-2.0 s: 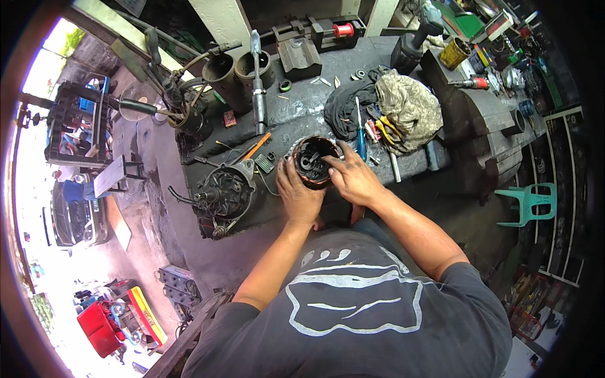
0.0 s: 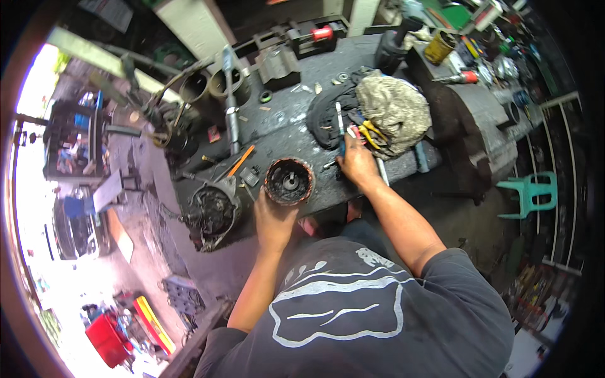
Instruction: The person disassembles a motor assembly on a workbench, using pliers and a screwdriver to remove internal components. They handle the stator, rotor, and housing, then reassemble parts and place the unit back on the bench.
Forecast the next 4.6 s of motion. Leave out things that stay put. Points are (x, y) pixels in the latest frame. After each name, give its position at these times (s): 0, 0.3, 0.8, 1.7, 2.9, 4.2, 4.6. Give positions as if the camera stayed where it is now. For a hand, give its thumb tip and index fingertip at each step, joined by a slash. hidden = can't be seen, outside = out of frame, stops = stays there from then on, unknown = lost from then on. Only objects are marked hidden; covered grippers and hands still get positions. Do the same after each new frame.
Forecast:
dark blue-handled screwdriver: hidden hidden hidden hidden hidden (373, 215) (357, 171)
crumpled beige rag: (394, 112) (394, 112) (394, 112) (394, 112) (385, 96) (380, 96) (380, 96)
left hand: (294, 211)/(262, 185) (282, 215)/(252, 193) (315, 192)/(297, 174) (418, 187)/(421, 170) (380, 78)/(353, 76) (382, 223)/(373, 200) (298, 203)/(255, 169)
right hand: (338, 159)/(347, 136) (367, 180)/(372, 164) (391, 191)/(393, 179) (460, 210)/(462, 205) (465, 240)/(468, 238) (378, 217)/(380, 191) (354, 178)/(364, 154)

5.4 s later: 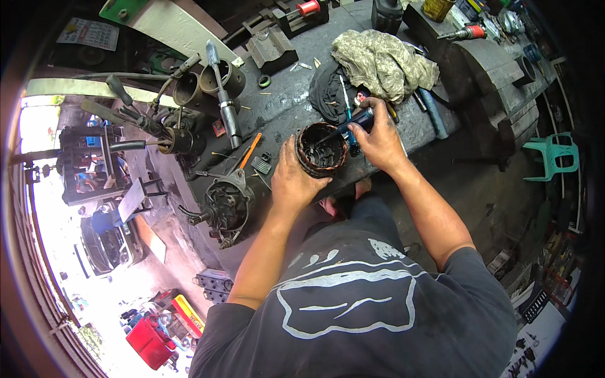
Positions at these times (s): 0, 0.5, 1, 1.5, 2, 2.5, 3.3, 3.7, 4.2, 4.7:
round alternator housing with copper stator: (321, 149) (318, 148) (314, 147) (310, 143) (319, 151) (300, 169) (304, 159) stops
dark blue-handled screwdriver: (348, 126) (344, 124) (339, 125) (337, 121) (329, 114) (307, 145) (307, 151) (300, 149) (296, 153) hidden
left hand: (327, 179)/(291, 137) (327, 178)/(288, 137) (325, 177)/(284, 137) (323, 173)/(282, 132) (326, 182)/(289, 139) (313, 190)/(277, 161) (323, 199)/(314, 160) (317, 189)/(311, 168) (317, 182)/(314, 171) (319, 182)/(316, 176)
right hand: (352, 124)/(364, 102) (347, 125)/(357, 103) (346, 130)/(339, 113) (343, 123)/(338, 105) (329, 121)/(331, 100) (308, 154)/(305, 135) (310, 156)/(302, 140) (302, 156)/(299, 136) (296, 163)/(292, 144) (301, 155)/(303, 138)

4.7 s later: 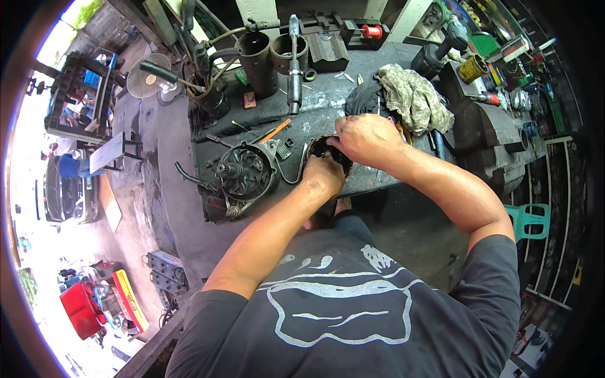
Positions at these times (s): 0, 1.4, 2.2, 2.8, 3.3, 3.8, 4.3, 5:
round alternator housing with copper stator: (329, 157) (330, 158) (341, 160) (344, 151) (336, 147) (337, 149) (332, 155) (333, 154)
dark blue-handled screwdriver: hidden (336, 144) (363, 128) (395, 125) (384, 125) (379, 122) stops
left hand: (330, 183)/(327, 178) (333, 181)/(329, 173) (337, 186)/(314, 140) (339, 181)/(319, 131) (336, 179)/(314, 131) (334, 179)/(314, 134) (331, 184)/(311, 138) (335, 184)/(310, 138)
right hand: (338, 147)/(344, 134) (340, 150)/(342, 136) (358, 138)/(366, 125) (369, 127)/(375, 116) (370, 126)/(373, 117) (362, 125)/(363, 110) (352, 133)/(354, 114) (357, 133)/(364, 120)

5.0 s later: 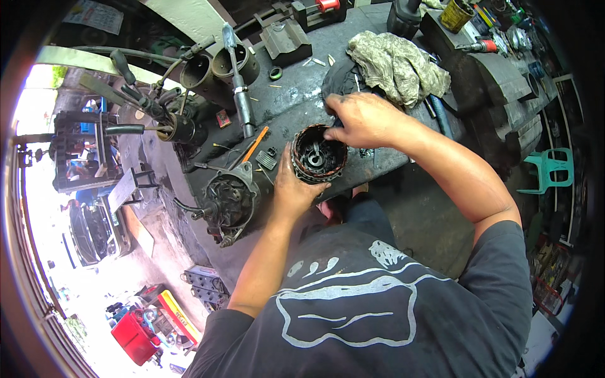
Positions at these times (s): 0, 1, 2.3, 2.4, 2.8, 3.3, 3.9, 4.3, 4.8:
round alternator housing with copper stator: (319, 153) (317, 162) (314, 160) (306, 157) (324, 157) (326, 154) (321, 163) (321, 160) (324, 158)
dark blue-handled screwdriver: (335, 127) (305, 153) (385, 97) (383, 105) stops
left hand: (328, 184)/(289, 142) (328, 184)/(288, 150) (329, 184)/(323, 171) (327, 181)/(316, 168) (304, 174)/(301, 157) (299, 171)/(308, 161) (295, 193)/(290, 188) (313, 179)/(305, 173) (323, 183)/(312, 176)
right hand: (333, 129)/(338, 111) (314, 153)/(312, 133) (380, 109)/(389, 94) (377, 108)/(385, 88) (351, 136)/(340, 125) (341, 157)/(334, 134) (347, 163)/(342, 153) (340, 174)/(334, 167) (347, 168)/(341, 160)

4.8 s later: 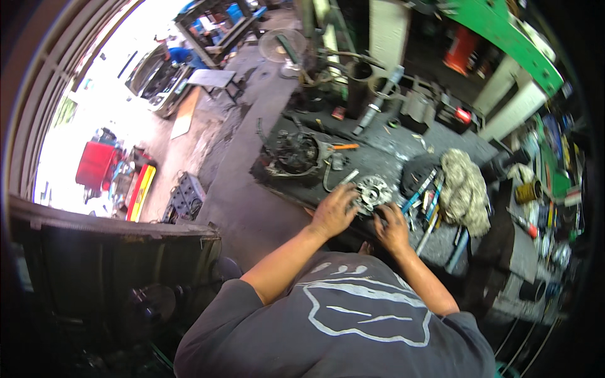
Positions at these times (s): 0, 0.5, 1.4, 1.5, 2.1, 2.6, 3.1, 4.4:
left hand: (355, 208)/(355, 197) (259, 155)/(260, 150) (280, 131)/(284, 126) (277, 122)/(279, 117) (338, 209)/(341, 202) (323, 201)/(323, 195) (312, 209)/(314, 205) (357, 202)/(362, 197)
right hand: (377, 216)/(379, 207) (417, 238)/(428, 229) (372, 261)/(381, 250) (373, 259)/(383, 248) (339, 216)/(346, 208) (383, 207)/(386, 201) (374, 221)/(385, 210) (366, 215)/(368, 219)

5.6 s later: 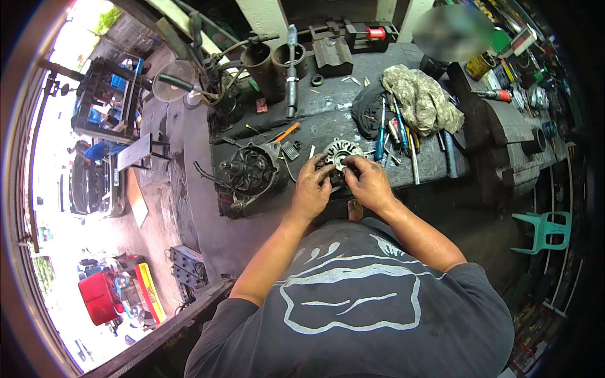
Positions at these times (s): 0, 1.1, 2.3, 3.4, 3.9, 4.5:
left hand: (329, 178)/(332, 165) (249, 165)/(248, 163) (346, 169)/(342, 159) (276, 250)/(273, 250) (291, 272)/(286, 277) (228, 240)/(216, 236)
right hand: (345, 170)/(345, 161) (359, 186)/(370, 185) (358, 188)/(357, 178) (360, 174)/(359, 171) (362, 176)/(358, 173) (361, 179)/(358, 174)

